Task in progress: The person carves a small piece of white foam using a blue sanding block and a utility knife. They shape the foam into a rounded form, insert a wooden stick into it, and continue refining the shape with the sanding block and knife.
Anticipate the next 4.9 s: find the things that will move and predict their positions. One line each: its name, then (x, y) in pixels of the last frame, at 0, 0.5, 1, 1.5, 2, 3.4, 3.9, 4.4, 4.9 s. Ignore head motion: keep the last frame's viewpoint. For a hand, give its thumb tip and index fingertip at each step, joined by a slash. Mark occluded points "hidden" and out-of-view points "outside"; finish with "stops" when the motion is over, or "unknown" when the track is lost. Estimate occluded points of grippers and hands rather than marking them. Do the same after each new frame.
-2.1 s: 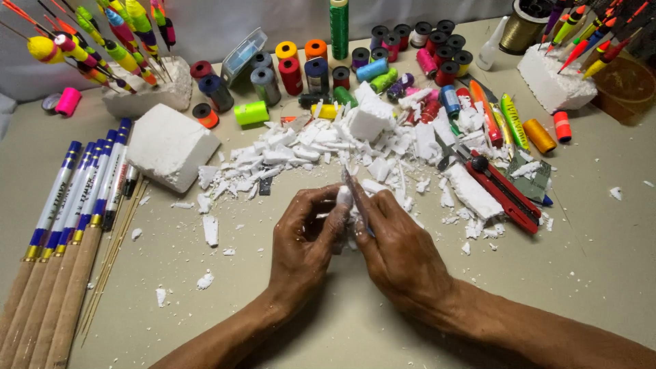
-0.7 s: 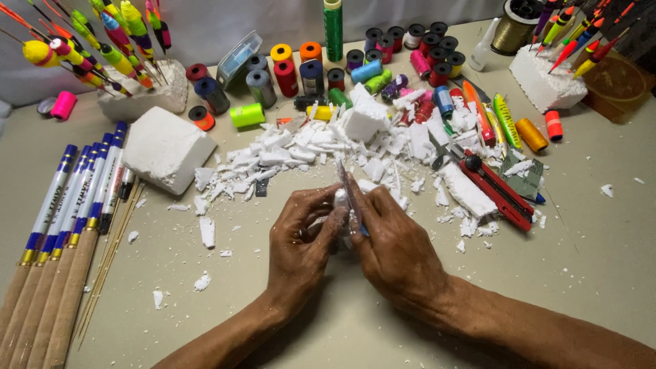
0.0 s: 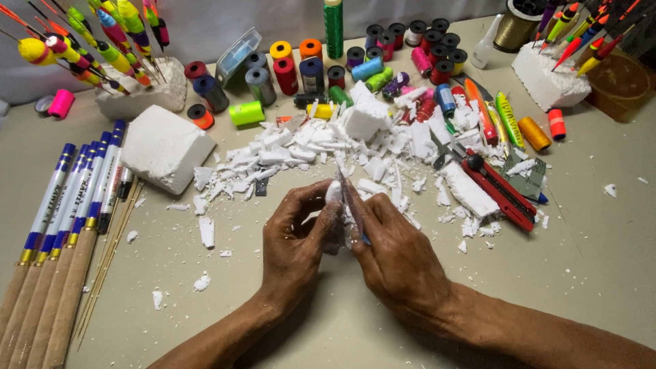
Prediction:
small rounded white foam piece: (334, 193) (342, 195) (334, 193) (344, 199) (340, 194) (336, 195) (337, 198) (332, 197) (351, 203)
blue sanding block: (352, 207) (358, 191) (352, 206) (357, 201) (354, 201) (354, 205) (353, 206) (368, 183) (362, 178)
left hand: (336, 205)/(335, 186) (343, 210)/(343, 187) (336, 206)/(335, 183) (342, 213)/(345, 192) (336, 207)/(339, 183) (336, 208)/(336, 192) (335, 210)/(339, 193) (333, 207)/(335, 176) (341, 213)/(347, 198)
right hand: (349, 230)/(343, 180) (359, 219)/(354, 166) (350, 228)/(344, 179) (352, 222)/(348, 166) (356, 226)/(351, 172) (355, 235)/(347, 178) (356, 233)/(346, 174) (371, 210)/(361, 157) (368, 201)/(354, 190)

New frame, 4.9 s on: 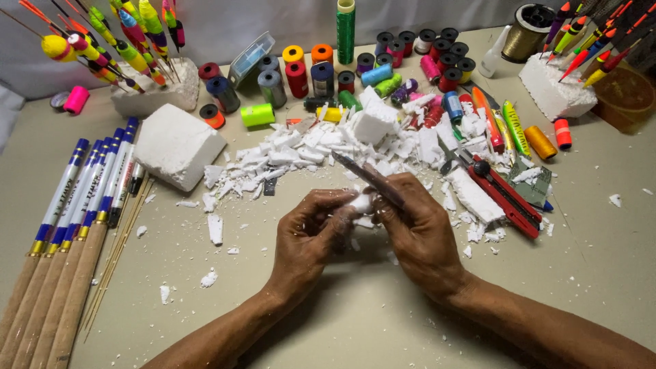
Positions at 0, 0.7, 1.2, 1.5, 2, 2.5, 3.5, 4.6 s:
small rounded white foam piece: (360, 204) (362, 203) (348, 195) (351, 200) (346, 203) (343, 208) (341, 210) (328, 190)
blue sanding block: (371, 180) (373, 172) (389, 166) (365, 185) (356, 188) (347, 191) (343, 191) (356, 167)
left hand: (350, 214)/(356, 199) (327, 196)/(337, 191) (335, 204)/(344, 167) (337, 209)/(348, 172) (332, 208)/(347, 180) (332, 205)/(348, 187) (330, 206)/(347, 188) (316, 193)/(330, 172)
right hand: (376, 203)/(362, 191) (377, 189)/(366, 201) (395, 183)/(380, 173) (374, 204)/(361, 182) (372, 205)/(354, 179) (363, 209)/(341, 186) (363, 211)/(338, 186) (380, 191)/(358, 161)

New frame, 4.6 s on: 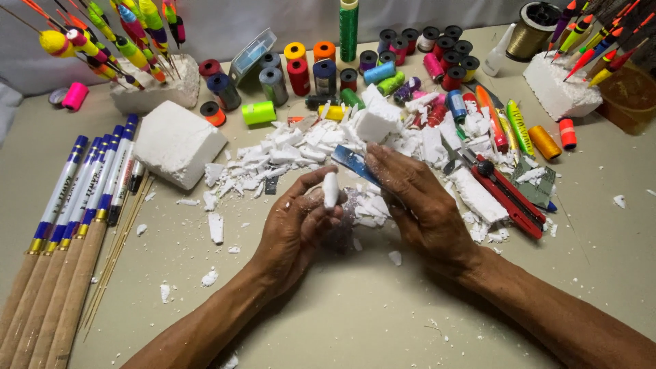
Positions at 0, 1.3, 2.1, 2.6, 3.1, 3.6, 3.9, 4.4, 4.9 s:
small rounded white foam piece: (330, 191) (338, 195) (342, 199) (344, 201) (344, 207) (341, 213) (340, 208) (337, 203) (335, 198)
blue sanding block: (360, 168) (357, 170) (344, 191) (361, 170) (350, 181) (342, 194) (347, 186) (340, 197) (370, 157)
left hand: (318, 194)/(332, 172) (325, 201)/(333, 173) (335, 212)/(346, 191) (341, 208)/(347, 175) (338, 208)/(348, 190) (327, 200)/(340, 199) (331, 206)/(345, 181) (317, 195)/(340, 185) (324, 203)/(336, 174)
right hand: (384, 192)/(362, 161) (381, 193)/(359, 164) (374, 205)/(346, 181) (390, 189)/(376, 159) (381, 198)/(361, 168) (377, 207)/(352, 181) (378, 201)/(360, 172) (382, 215)/(351, 184) (396, 182)/(384, 148)

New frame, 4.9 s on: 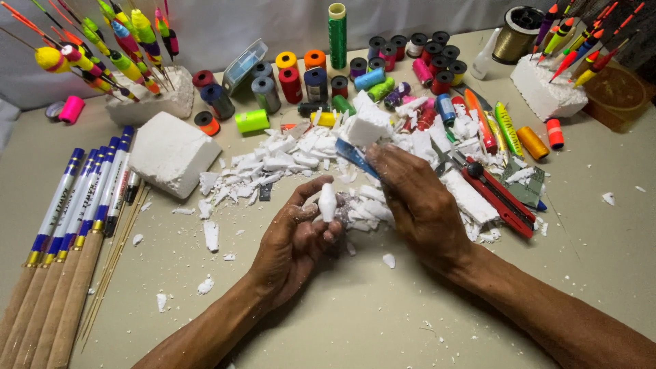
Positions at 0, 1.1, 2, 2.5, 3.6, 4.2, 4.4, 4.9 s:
small rounded white foam piece: (327, 202) (351, 202) (343, 200) (334, 200) hidden hidden (339, 211) hidden
blue sanding block: (359, 161) (362, 184) (365, 186) (359, 180) (335, 203) (335, 206) (343, 191) (334, 209)
left hand: (316, 207)/(328, 178) (319, 201)/(329, 192) (342, 220)/(342, 185) (337, 219)/(338, 177) (343, 225)/(341, 197) (338, 220)/(340, 193) (337, 219)/(341, 191) (346, 228)/(342, 195)
right hand: (385, 185)/(372, 152) (368, 209)/(355, 185) (363, 201)/(373, 175) (369, 200)/(369, 180) (361, 216)/(342, 208) (363, 215)/(343, 207) (372, 204)/(354, 194) (361, 216)/(344, 208)

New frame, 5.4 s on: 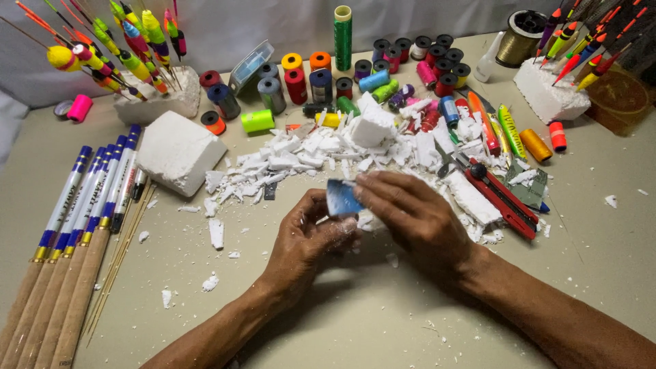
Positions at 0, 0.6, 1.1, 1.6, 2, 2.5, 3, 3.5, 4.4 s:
blue sanding block: (345, 198) (349, 193) (352, 186) (377, 151) (364, 180) (367, 189) (370, 191) (367, 192) (363, 185)
left hand: (351, 223)/(347, 203) (347, 219)/(347, 190) (337, 214)/(345, 192) (336, 216)/(339, 183) (343, 213)/(340, 200) (324, 204)/(328, 184) (311, 202)/(322, 186) (337, 214)/(343, 197) (336, 207)/(349, 202)
right hand: (373, 209)/(358, 190) (377, 210)/(365, 188) (379, 201)/(367, 180) (402, 179)/(390, 155) (353, 227)/(347, 199) (361, 220)/(352, 195) (365, 214)/(356, 189) (389, 195)/(375, 184) (376, 199)/(369, 197)

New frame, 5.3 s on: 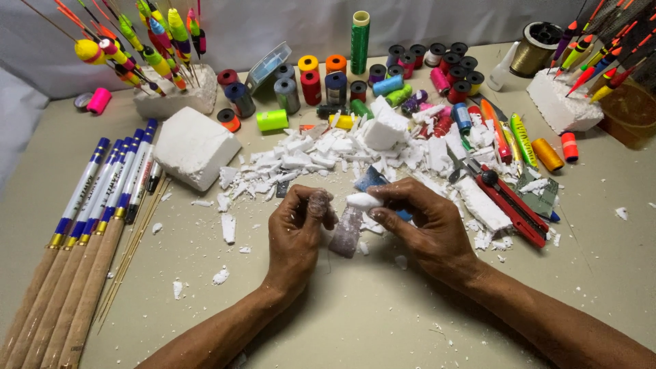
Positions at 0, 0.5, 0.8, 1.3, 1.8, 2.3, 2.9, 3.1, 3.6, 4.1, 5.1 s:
small rounded white foam piece: (363, 201) (361, 206) (363, 204) (348, 198) (358, 207) (362, 201) (350, 186) (367, 193) (372, 204) (365, 210) (366, 212)
blue sanding block: (380, 191) (372, 182) (371, 184) (371, 188) (375, 189) (378, 193) (385, 194) (393, 206) (384, 194) (373, 191) (377, 194)
left hand: (318, 196)/(330, 200) (343, 208)/(350, 206) (314, 193)/(333, 210) (329, 195)/(341, 189) (349, 204)/(354, 206) (323, 191)/(329, 174) (338, 184)/(361, 159) (359, 198)/(369, 162) (305, 192)/(322, 171) (148, 208)/(142, 205) (124, 198)/(114, 202)
right hand: (376, 212)/(371, 191) (375, 210)/(364, 192) (376, 208)/(365, 194) (394, 193)/(376, 186) (364, 219)/(356, 195) (367, 214)/(362, 202) (385, 192)/(380, 172) (369, 209)/(375, 163) (372, 214)/(370, 182) (370, 207)/(364, 188) (378, 207)/(371, 187)

